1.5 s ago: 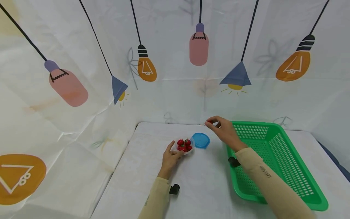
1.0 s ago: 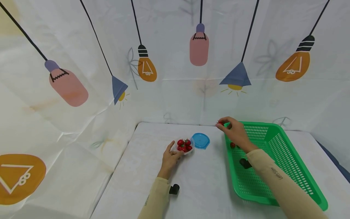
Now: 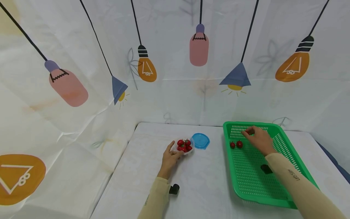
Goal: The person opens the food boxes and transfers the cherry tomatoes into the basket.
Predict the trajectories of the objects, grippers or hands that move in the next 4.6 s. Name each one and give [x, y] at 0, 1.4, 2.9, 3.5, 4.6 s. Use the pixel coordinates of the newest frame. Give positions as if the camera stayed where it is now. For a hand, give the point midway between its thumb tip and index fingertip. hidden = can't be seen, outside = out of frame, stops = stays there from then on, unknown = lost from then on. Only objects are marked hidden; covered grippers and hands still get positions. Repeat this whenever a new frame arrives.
small red cherry tomato: [244, 133] [244, 146] hidden hidden [244, 146]
right hand: [246, 134] [247, 145] [217, 129] [206, 132] [185, 146]

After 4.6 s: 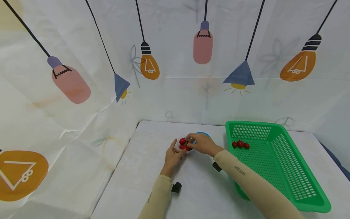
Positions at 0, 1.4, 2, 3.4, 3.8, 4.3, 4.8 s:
right hand: [187, 145] [184, 148] [182, 149] [181, 148] [181, 147] [184, 143] [189, 137]

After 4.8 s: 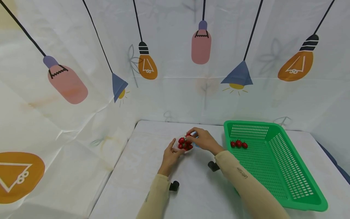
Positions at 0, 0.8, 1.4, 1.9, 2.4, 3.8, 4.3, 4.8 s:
red cherry tomato: [188, 136] [205, 124] [223, 125] [237, 128] [246, 133] [249, 142] stops
right hand: [188, 137] [205, 125] [224, 126] [239, 129] [248, 134] [252, 143] [252, 139] [245, 131]

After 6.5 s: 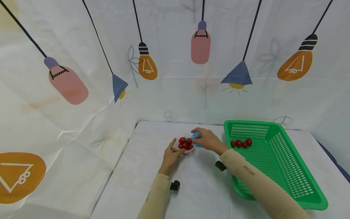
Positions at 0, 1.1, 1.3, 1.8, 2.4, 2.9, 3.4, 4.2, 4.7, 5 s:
right hand: [193, 138] [190, 143] [190, 143] [189, 144] [190, 144] [190, 144] [189, 144] [188, 143] [189, 141] [191, 138]

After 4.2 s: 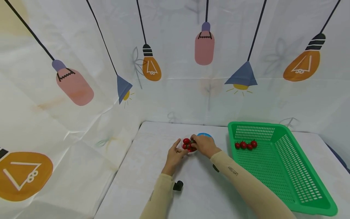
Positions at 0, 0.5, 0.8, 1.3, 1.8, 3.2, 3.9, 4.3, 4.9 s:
red cherry tomato with stem: [192, 142] [193, 139] [195, 136] [200, 133] [208, 130] [247, 135] [262, 140] [262, 142] [261, 146]
right hand: [192, 144] [192, 142] [194, 139] [199, 135] [208, 132] [247, 137] [263, 143] [264, 145] [263, 148]

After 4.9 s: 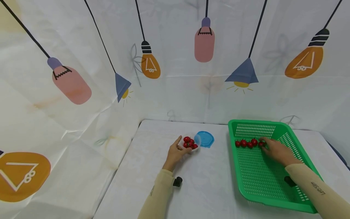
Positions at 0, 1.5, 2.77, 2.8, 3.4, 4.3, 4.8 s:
oval red cherry tomato: [187, 139] [187, 139] [186, 139] [186, 139] [185, 141] [191, 135] [199, 131]
right hand: [263, 146] [209, 136] [186, 141] [186, 142] [186, 144] [191, 138] [200, 134]

